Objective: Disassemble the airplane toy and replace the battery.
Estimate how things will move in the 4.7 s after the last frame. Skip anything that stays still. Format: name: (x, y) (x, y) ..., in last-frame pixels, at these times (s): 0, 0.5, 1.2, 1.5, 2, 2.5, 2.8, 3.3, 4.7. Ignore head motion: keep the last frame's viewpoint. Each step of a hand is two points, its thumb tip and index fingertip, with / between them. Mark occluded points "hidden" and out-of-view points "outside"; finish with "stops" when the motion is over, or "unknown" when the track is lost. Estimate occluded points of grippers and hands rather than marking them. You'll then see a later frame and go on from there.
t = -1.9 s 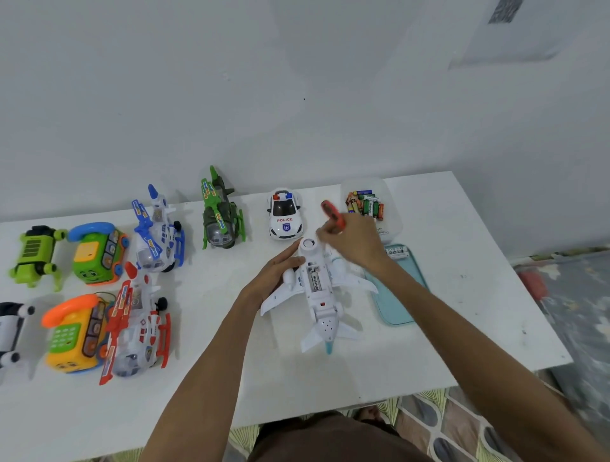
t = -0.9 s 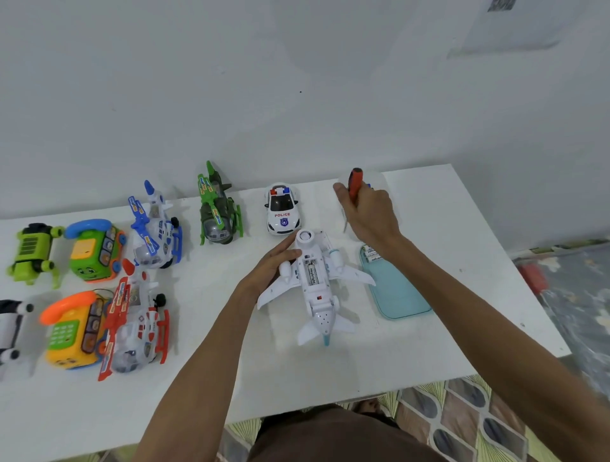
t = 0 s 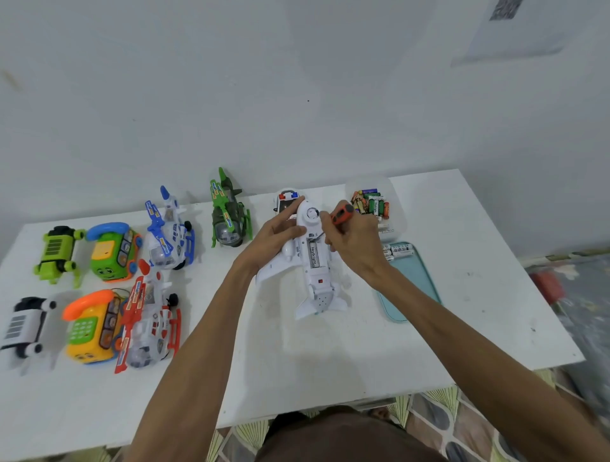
white toy airplane: (315, 260) (312, 262) (312, 260) (314, 264) (323, 267) (321, 267) (321, 267) (306, 274) (310, 270)
red-handled screwdriver: hidden hidden (376, 191) (409, 208) (436, 236) (433, 221) (423, 196) (357, 233) (356, 245)
white AA battery: (314, 253) (333, 235) hidden hidden hidden hidden hidden hidden hidden
left hand: (303, 231)/(304, 202) (298, 233)/(300, 204) (296, 235)/(299, 208) (297, 239)/(302, 213) (308, 241)/(311, 216) (305, 242)/(308, 217) (306, 241)/(311, 214) (290, 248)/(296, 221) (295, 243)/(299, 216)
right hand: (323, 211)/(335, 227) (333, 207)/(330, 225) (364, 204)/(366, 206) (394, 231)/(399, 232) (408, 250)/(420, 260) (410, 231)/(415, 245) (393, 200)/(396, 212) (340, 246)/(351, 232) (365, 214)/(357, 208)

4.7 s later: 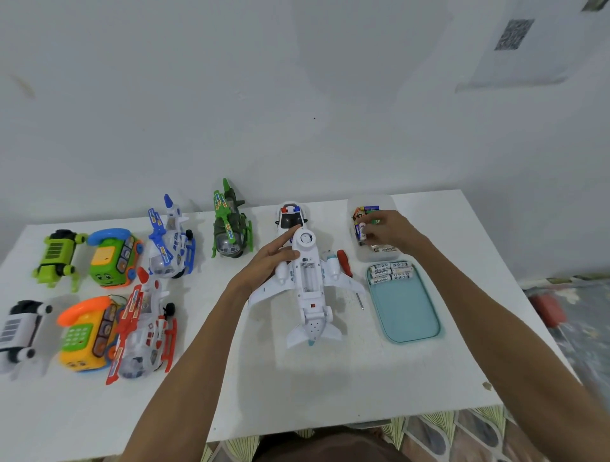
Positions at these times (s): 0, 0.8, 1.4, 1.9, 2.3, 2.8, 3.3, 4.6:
white AA battery: (363, 231) (307, 270) (309, 273) (310, 273) (307, 273) hidden hidden hidden
white AA battery: hidden hidden hidden hidden (322, 245) (308, 274) (311, 276) (310, 280)
right hand: (365, 231)/(358, 225) (311, 273)/(313, 261) (371, 234)/(369, 233) (365, 247)/(380, 238) (326, 236)/(322, 235) (310, 259)/(314, 263) (310, 268)/(314, 264) (314, 279)/(310, 275)

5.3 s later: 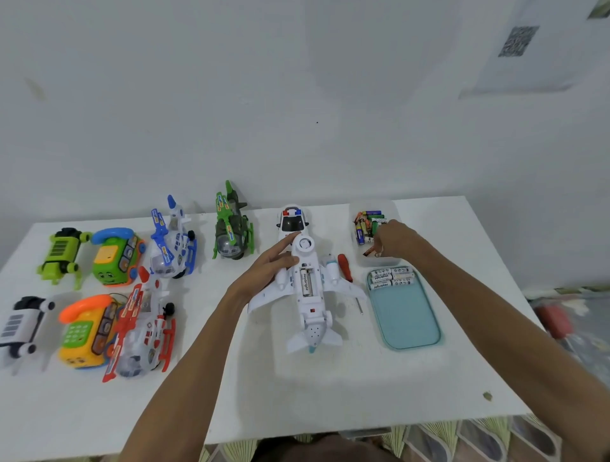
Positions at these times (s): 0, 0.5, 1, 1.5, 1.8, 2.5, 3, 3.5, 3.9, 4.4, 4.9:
white toy airplane: (309, 290) (308, 290) (308, 290) (305, 290) (302, 289) (306, 289) (289, 294) stops
white battery cover: hidden hidden hidden hidden hidden hidden hidden (305, 234) (280, 276) (281, 281) (283, 281)
white AA battery: (306, 282) (305, 283) (304, 282) (302, 281) (298, 281) (302, 281) (284, 287) (277, 287) hidden hidden hidden
white AA battery: hidden hidden hidden (326, 241) (305, 279) (309, 280) (290, 286) (284, 285) hidden hidden hidden
left hand: (294, 262)/(300, 236) (294, 262)/(299, 236) (294, 263)/(298, 237) (291, 263)/(294, 239) (288, 262)/(292, 240) (290, 261)/(296, 235) (272, 268)/(275, 242) (265, 269)/(268, 245) (266, 267)/(269, 242) (267, 268)/(272, 241) (270, 267)/(274, 240)
right hand: (386, 251)/(383, 250) (380, 250)/(375, 252) (375, 252)/(375, 253) (322, 246)/(325, 239) (310, 281)/(310, 280) (311, 285)/(313, 272) (330, 274)/(325, 247) (311, 230)/(311, 227) (285, 261)/(282, 259) (286, 265)/(283, 261) (288, 265)/(285, 262)

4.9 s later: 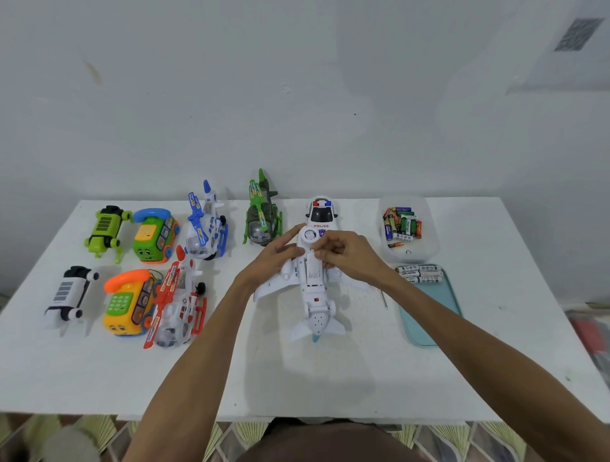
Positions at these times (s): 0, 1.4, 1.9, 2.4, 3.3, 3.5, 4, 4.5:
white toy airplane: (313, 280) (320, 283) (318, 284) (319, 288) stops
white battery cover: (313, 269) (321, 272) (318, 274) (320, 278) stops
left hand: (300, 254)/(305, 229) (311, 253)/(317, 226) (313, 257)/(315, 228) (316, 262)/(317, 233) stops
right hand: (319, 254)/(316, 250) (321, 261)/(321, 254) (323, 257)/(323, 254) (324, 261)/(325, 259) (325, 266)/(327, 261) (325, 264)/(327, 262) (322, 263)/(325, 262) (324, 264)/(341, 260)

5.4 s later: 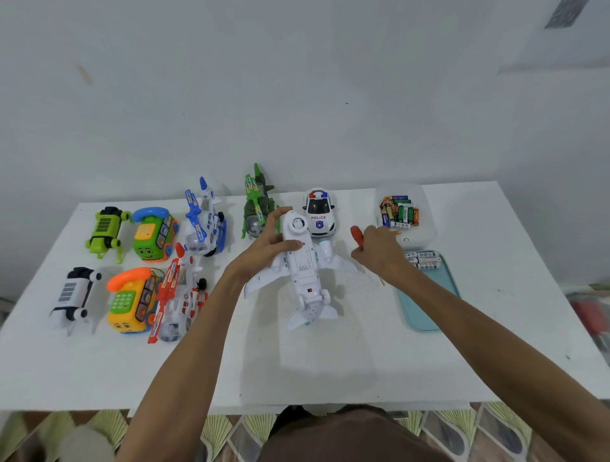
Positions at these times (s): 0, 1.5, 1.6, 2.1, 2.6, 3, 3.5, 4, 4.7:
white toy airplane: (303, 268) (297, 247) (297, 247) (297, 247) (296, 248) (298, 248) (304, 249) stops
red-handled screwdriver: (360, 241) (329, 225) (328, 226) (330, 226) (331, 228) (326, 222) (324, 213) (329, 213) (326, 203)
white battery cover: (302, 260) (296, 240) (296, 241) (296, 241) (295, 241) (297, 241) (303, 241) stops
left hand: (297, 248)/(293, 215) (291, 227)/(281, 194) (290, 227)/(280, 195) (290, 228)/(281, 195) (289, 229)/(279, 196) (289, 228)/(281, 195) (298, 227)/(289, 194) stops
right hand: (359, 248)/(368, 241) (321, 228)/(319, 222) (322, 227)/(319, 222) (323, 225)/(321, 222) (324, 228)/(323, 225) (319, 217)/(318, 223) (310, 202)/(329, 210) (330, 206)/(336, 195) (320, 198)/(335, 183)

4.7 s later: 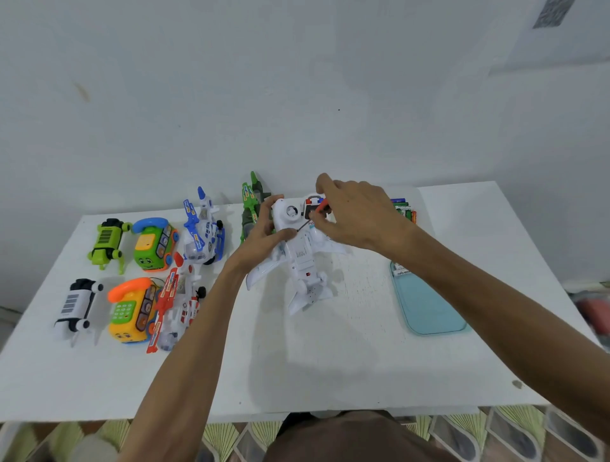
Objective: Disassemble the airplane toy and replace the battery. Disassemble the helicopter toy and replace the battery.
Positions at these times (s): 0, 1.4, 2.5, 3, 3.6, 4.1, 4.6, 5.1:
white toy airplane: (300, 253) (297, 259) (305, 278) (262, 304) stops
red-handled screwdriver: (318, 210) (365, 237) (360, 257) stops
green toy helicopter: (253, 199) (253, 199) (253, 199) (253, 199) (253, 199) (249, 214) (246, 198) (299, 200)
left hand: (297, 233)/(285, 201) (290, 239)/(281, 204) (285, 297)/(291, 246) (245, 311)/(250, 289) (240, 290)/(243, 272) (236, 222)/(235, 214) (238, 194)/(253, 193) (294, 221)/(290, 185)
right hand: (312, 205)/(327, 189) (367, 263)/(369, 253) (321, 263)/(319, 262) (282, 297)/(286, 286) (291, 275)/(324, 256) (237, 227)/(267, 208) (243, 215)/(252, 194) (305, 158)/(316, 201)

